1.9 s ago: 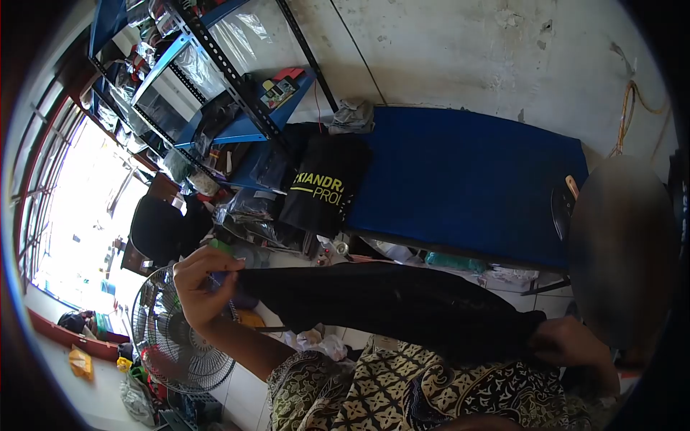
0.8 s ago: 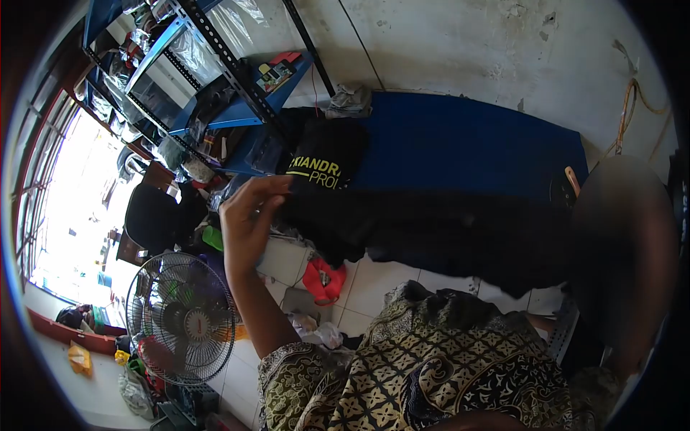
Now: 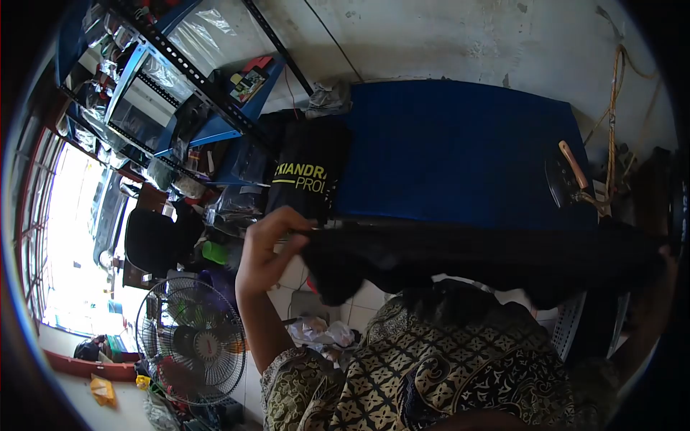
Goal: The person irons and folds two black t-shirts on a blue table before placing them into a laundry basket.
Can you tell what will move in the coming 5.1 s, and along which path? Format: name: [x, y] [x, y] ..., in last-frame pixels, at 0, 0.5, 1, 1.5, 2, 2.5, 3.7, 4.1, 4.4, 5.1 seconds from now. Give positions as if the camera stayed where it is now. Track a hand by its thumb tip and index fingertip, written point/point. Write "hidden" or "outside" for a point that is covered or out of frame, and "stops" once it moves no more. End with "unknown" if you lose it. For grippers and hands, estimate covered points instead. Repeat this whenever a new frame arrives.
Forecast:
black t-shirt with gold logo: [474, 256] [484, 221] [484, 221] [482, 195] [482, 192] [456, 197] [461, 204] [460, 198] [479, 190] outside
steam iron with wooden handle: [564, 176] [564, 176] [564, 176] [564, 176] [562, 173] [528, 182] [542, 171] [574, 170] [580, 171] [580, 171]
left hand: [318, 243]/[316, 233] [311, 190]/[307, 182] [337, 206]/[332, 203] [416, 155]/[417, 151] [437, 167]/[429, 156] [384, 187]/[374, 182] [364, 190]/[358, 186] [527, 179]/[527, 175] [528, 157]/[525, 151] outside
right hand: [653, 237]/[649, 228] [664, 210]/[661, 201] [603, 220]/[604, 222] [528, 169]/[530, 167] [568, 166]/[581, 157] [538, 173]/[546, 165] [549, 165]/[551, 166] [581, 162]/[588, 149] [567, 188]/[576, 176] [612, 55]/[615, 50]

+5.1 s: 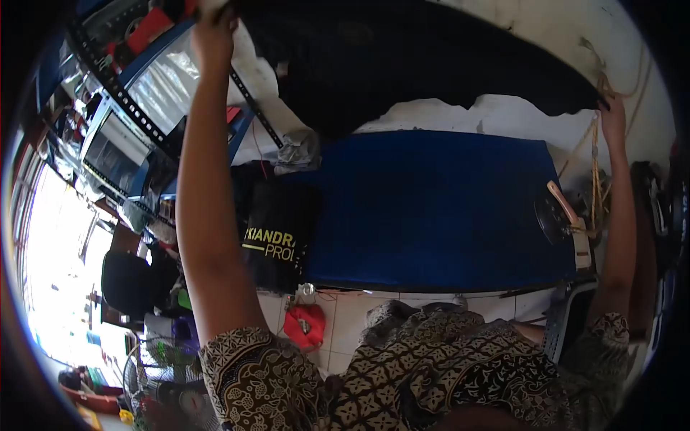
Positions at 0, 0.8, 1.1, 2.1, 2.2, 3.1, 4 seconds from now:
black t-shirt with gold logo: [404, 59] [438, 200] [432, 204] [428, 210] [431, 212] [456, 160] [454, 199]
left hand: [234, 12]/[231, 9] [370, 254]/[360, 251] [395, 279]/[385, 270] [338, 258]/[338, 266] [333, 259]/[334, 263] [279, 108]/[287, 108] [333, 237]/[333, 236]
right hand: [596, 99]/[599, 92] [529, 261]/[524, 255] [519, 261]/[524, 259] [532, 261]/[536, 263] [536, 263]/[540, 266] [573, 104]/[566, 94] [576, 244]/[574, 237]

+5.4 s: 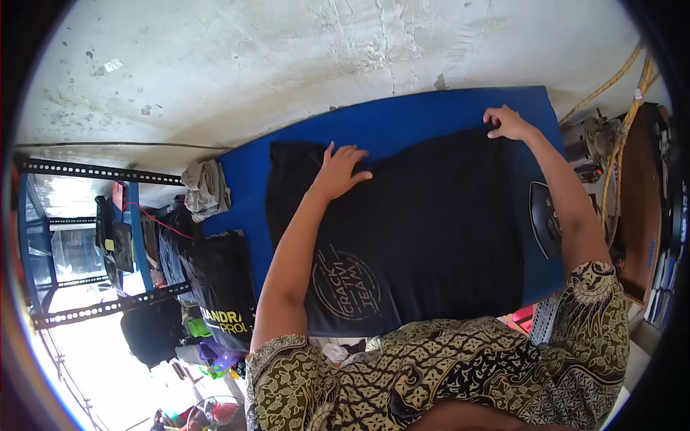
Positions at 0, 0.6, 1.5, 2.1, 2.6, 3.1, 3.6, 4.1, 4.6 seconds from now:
black t-shirt with gold logo: [410, 237] [411, 217] [381, 232] [397, 224] [389, 237] [390, 235] [391, 250] stops
steam iron with wooden handle: [546, 219] [546, 219] [430, 188] [549, 157] stops
left hand: [356, 163]/[353, 152] [362, 163]/[360, 151] [278, 208]/[274, 205] [274, 229]/[269, 235] [265, 209]/[255, 208] [263, 188]/[243, 189] [287, 283]/[280, 284] [386, 339]/[375, 338] [356, 343]/[354, 340]
right hand: [491, 136]/[491, 125] [519, 143]/[528, 125] [440, 192]/[449, 181] [558, 150]/[564, 150] [501, 123]/[505, 123] [487, 127]/[492, 115] [498, 274]/[506, 254] [503, 314]/[505, 302] [529, 299]/[525, 295]

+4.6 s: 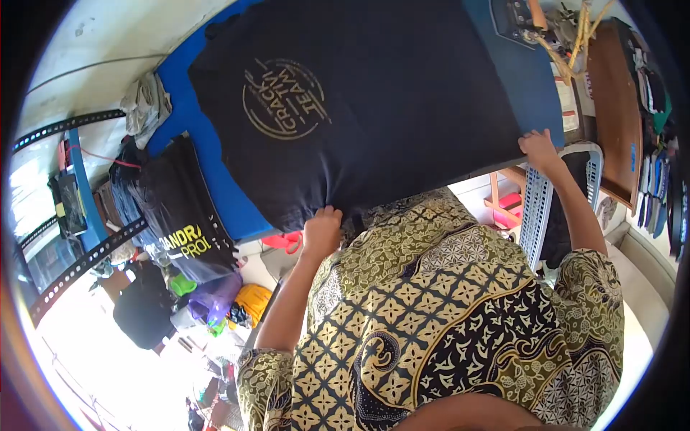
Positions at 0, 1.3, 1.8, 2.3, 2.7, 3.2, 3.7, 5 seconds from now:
black t-shirt with gold logo: [361, 102] [344, 91] [351, 93] [350, 99] [352, 92] [349, 95] [307, 51] [328, 50]
steam iron with wooden handle: [520, 18] [471, 48] [520, 65] [380, 194] [508, 64] [541, 45] stops
left hand: [339, 226]/[335, 223] [252, 184]/[247, 196] [269, 211]/[265, 219] [265, 211]/[262, 216] [265, 217]/[270, 228] [291, 241]/[294, 252] [168, 121]/[185, 114] [230, 184]/[229, 187]
right hand: [526, 149]/[521, 145] [486, 47]/[493, 51] [525, 62]/[528, 68] [404, 196]/[405, 170] [514, 58]/[518, 63] [506, 146]/[516, 134] [500, 20]/[499, 18] [502, 74]/[482, 56]

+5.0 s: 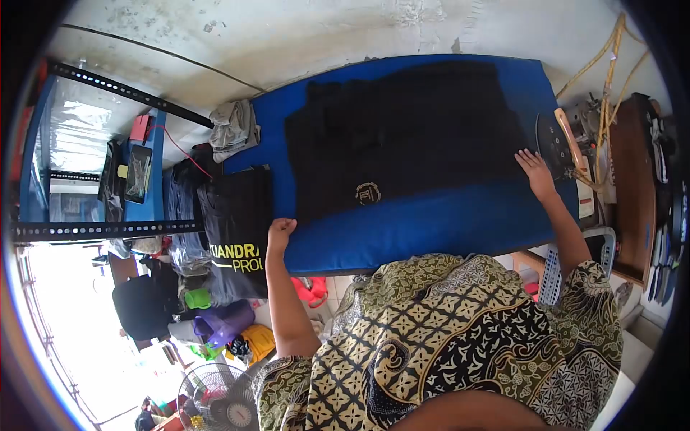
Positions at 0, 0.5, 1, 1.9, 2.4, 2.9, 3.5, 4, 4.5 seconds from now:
black t-shirt with gold logo: [404, 135] [408, 160] [418, 159] [415, 155] [397, 165] [395, 163] [384, 157] [379, 160] [382, 162]
steam iron with wooden handle: [558, 143] [558, 143] [558, 143] [558, 143] [556, 147] [520, 166] [550, 131] stops
left hand: [296, 222]/[293, 225] [335, 222]/[332, 210] [389, 163]/[385, 159] [446, 179]/[437, 156] [442, 234]/[437, 207] [320, 246]/[299, 236] [330, 200]/[313, 183] [316, 156]/[310, 142] [317, 145]/[319, 142]
right hand: [530, 170]/[517, 154] [534, 184]/[525, 164] [504, 157]/[507, 145] [492, 160]/[499, 138] [562, 139]/[566, 143] [530, 163]/[531, 157] [380, 171]/[360, 160] [375, 148]/[375, 142] [372, 154]/[377, 147]

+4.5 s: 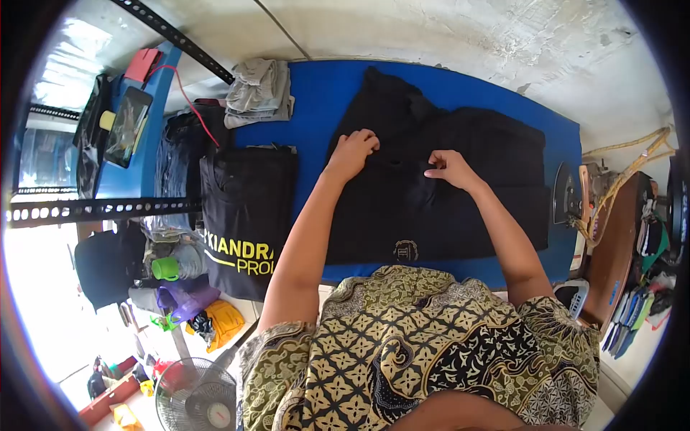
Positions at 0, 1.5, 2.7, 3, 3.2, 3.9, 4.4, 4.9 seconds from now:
black t-shirt with gold logo: [431, 183] [443, 185] [435, 184] [399, 146] [375, 139] [432, 187] stops
left hand: [370, 146]/[374, 143] [342, 202]/[337, 195] [353, 202]/[340, 188] [358, 209]/[356, 191] [362, 214]/[355, 191] [339, 219]/[354, 217] [333, 214]/[370, 211] [347, 204]/[350, 196]
right hand: [427, 173]/[433, 167] [431, 204]/[437, 213] [438, 208]/[447, 219] [439, 205]/[445, 197] [386, 216]/[383, 208] [379, 218]/[376, 201] [367, 244]/[355, 237] [383, 227]/[376, 215]

